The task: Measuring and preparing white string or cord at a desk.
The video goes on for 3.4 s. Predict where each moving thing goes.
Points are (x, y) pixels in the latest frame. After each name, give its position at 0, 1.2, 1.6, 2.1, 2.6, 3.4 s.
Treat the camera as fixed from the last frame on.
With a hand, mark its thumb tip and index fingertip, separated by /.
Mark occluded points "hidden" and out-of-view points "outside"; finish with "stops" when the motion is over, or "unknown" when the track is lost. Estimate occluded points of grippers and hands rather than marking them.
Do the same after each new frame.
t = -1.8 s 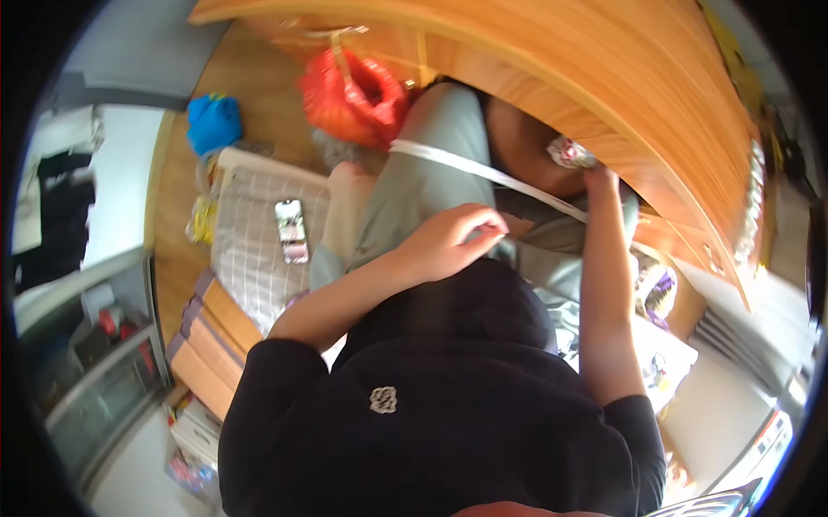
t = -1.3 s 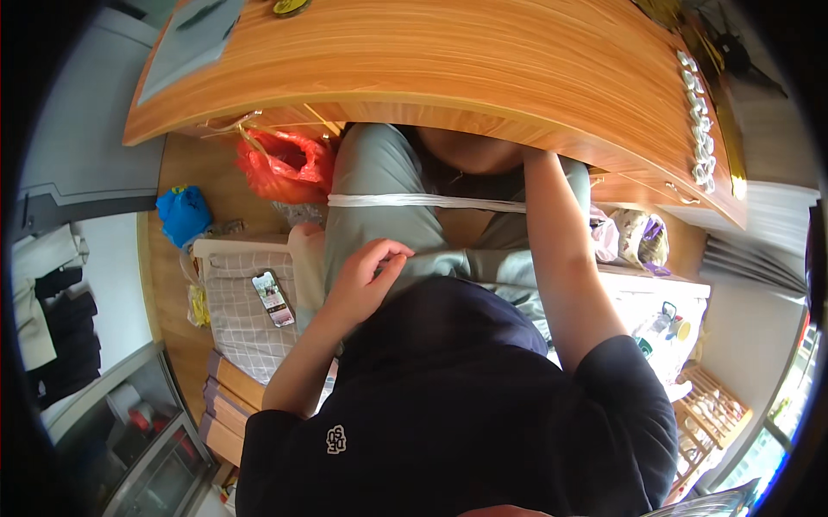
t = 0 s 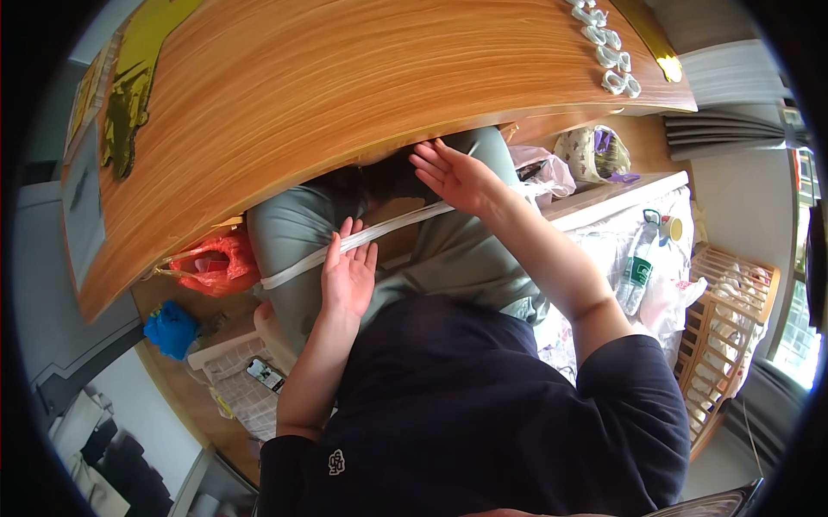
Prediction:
single white string: hidden hidden hidden hidden (376, 236) (341, 241)
left hand: (333, 234)/(349, 220) (363, 243)/(351, 225) (367, 241)/(353, 228) (361, 240)/(354, 227) (314, 245)/(345, 233) (287, 279)/(277, 257)
right hand: (443, 143)/(424, 144) (382, 236)/(381, 228) (382, 236)/(383, 228) (372, 228)/(375, 222) (384, 235)/(386, 232) (370, 233)/(369, 225)

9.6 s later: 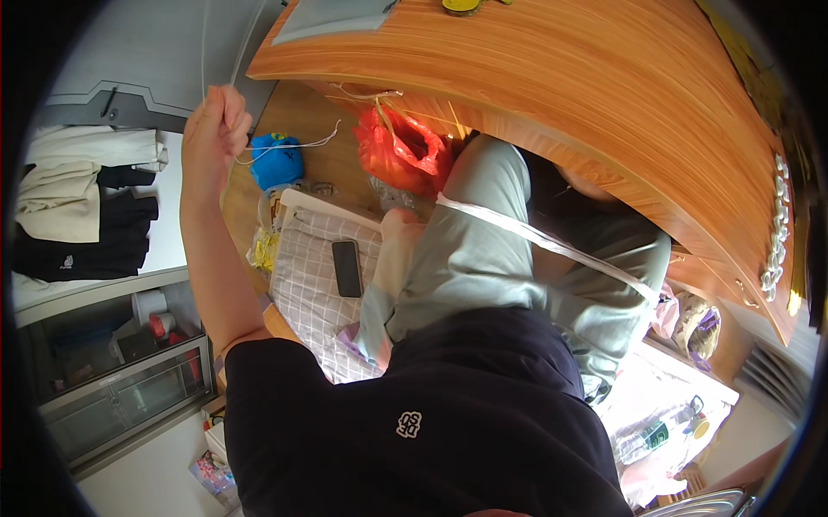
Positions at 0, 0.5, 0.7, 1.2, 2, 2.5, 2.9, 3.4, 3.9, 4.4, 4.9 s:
single white string: (233, 116) (573, 290) (583, 274) (674, 237) (677, 292) (648, 289) (570, 261) (553, 236) (562, 248) (546, 249) (549, 265)
left hand: (213, 86)/(223, 124) (353, 187)/(343, 206) (357, 201)/(344, 208) (498, 300)/(559, 203) (522, 302)/(623, 210) (545, 338)/(620, 232) (571, 294)/(590, 243) (550, 246)/(532, 244) (555, 237)/(539, 258) (534, 233)/(531, 245) (540, 264)/(549, 262)

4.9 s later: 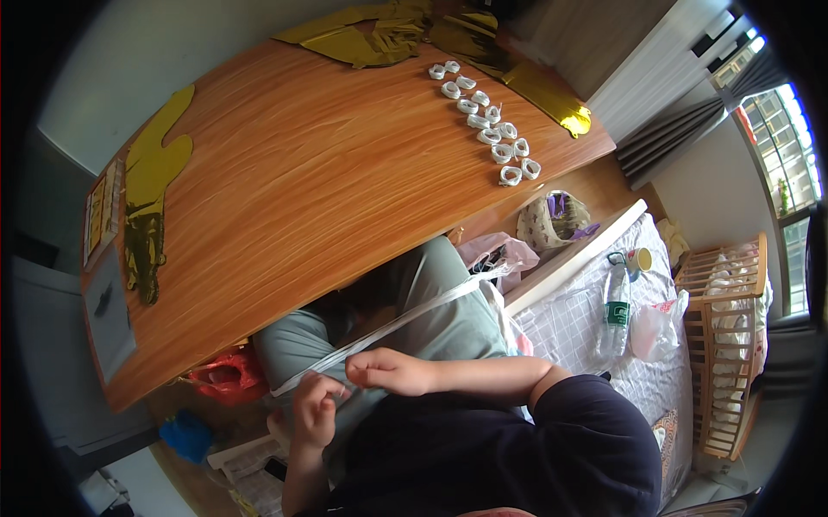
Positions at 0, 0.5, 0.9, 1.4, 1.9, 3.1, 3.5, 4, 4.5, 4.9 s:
single white string: (339, 390) (326, 373) (340, 383) (329, 386) (337, 403) (324, 367) (341, 369) (356, 359) (379, 379) (379, 392)
left hand: (319, 408)/(344, 382) (321, 393)/(327, 380) (336, 408)/(343, 384) (328, 399)/(338, 390) (320, 404)/(338, 397) (348, 393)/(340, 374) (361, 388)/(350, 378) (364, 377)/(357, 358) (375, 373)/(382, 375) (398, 394)/(398, 391)
right hand: (354, 379)/(359, 387) (348, 382)/(356, 397) (351, 387)/(360, 400) (354, 390)/(361, 398) (358, 385)/(363, 390) (352, 375)/(356, 381) (353, 370)/(355, 373) (362, 370)/(360, 378) (388, 394)/(391, 390) (383, 390)/(385, 384)

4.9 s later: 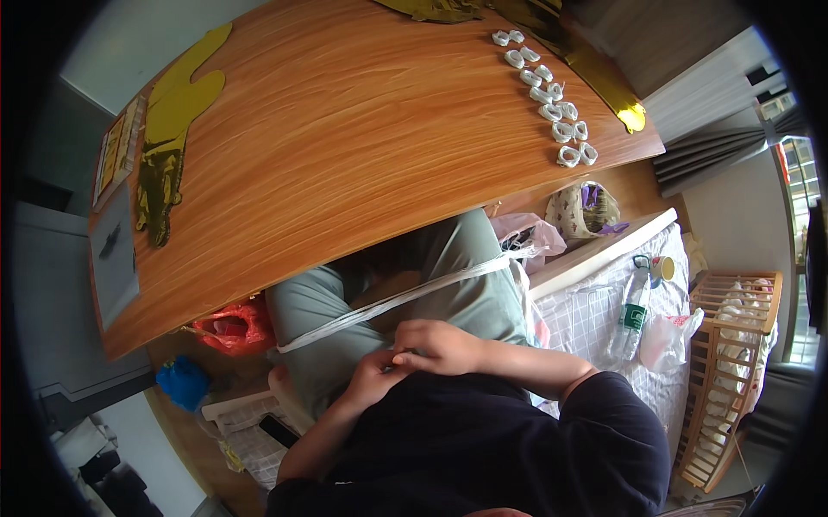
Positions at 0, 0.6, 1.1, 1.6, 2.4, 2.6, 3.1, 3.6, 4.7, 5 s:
single white string: (393, 361) (405, 347) (416, 343) (552, 81) stops
single white string: hidden hidden hidden hidden hidden hidden hidden hidden (383, 312) (371, 324)
left hand: (411, 365)/(412, 361) (417, 371)/(415, 366) (406, 355)/(394, 339) (406, 354)/(397, 344) (362, 310)/(365, 299) (360, 308)/(364, 300) (361, 308)/(368, 301) (362, 308)/(369, 299) (339, 323)/(359, 317) (347, 359)/(351, 343)
right hand: (400, 360)/(402, 353) (410, 358)/(419, 359) (433, 340)/(423, 331) (578, 78)/(579, 75) (476, 289)/(474, 285) (404, 298)/(397, 290) (380, 303)/(378, 300) (379, 305)/(377, 301) (389, 303)/(404, 296) (401, 312)/(396, 312)

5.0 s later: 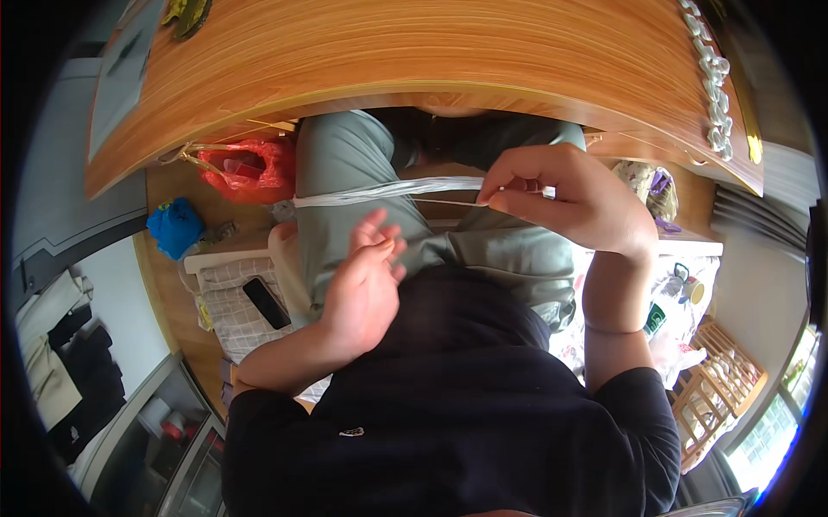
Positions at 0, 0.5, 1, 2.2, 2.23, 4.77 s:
single white string: (453, 202) (495, 193) (513, 174) (489, 178) (494, 178) (471, 213)
left hand: (389, 238)/(396, 219) (497, 226)/(502, 192) (453, 181)/(445, 188) (76, 230)/(113, 223) (78, 226)/(113, 220) (201, 252)/(200, 262)
right hand: (503, 201)/(493, 198) (500, 179)/(469, 180) (574, 187)/(577, 176) (718, 244)/(717, 244) (730, 252)/(730, 251) unknown

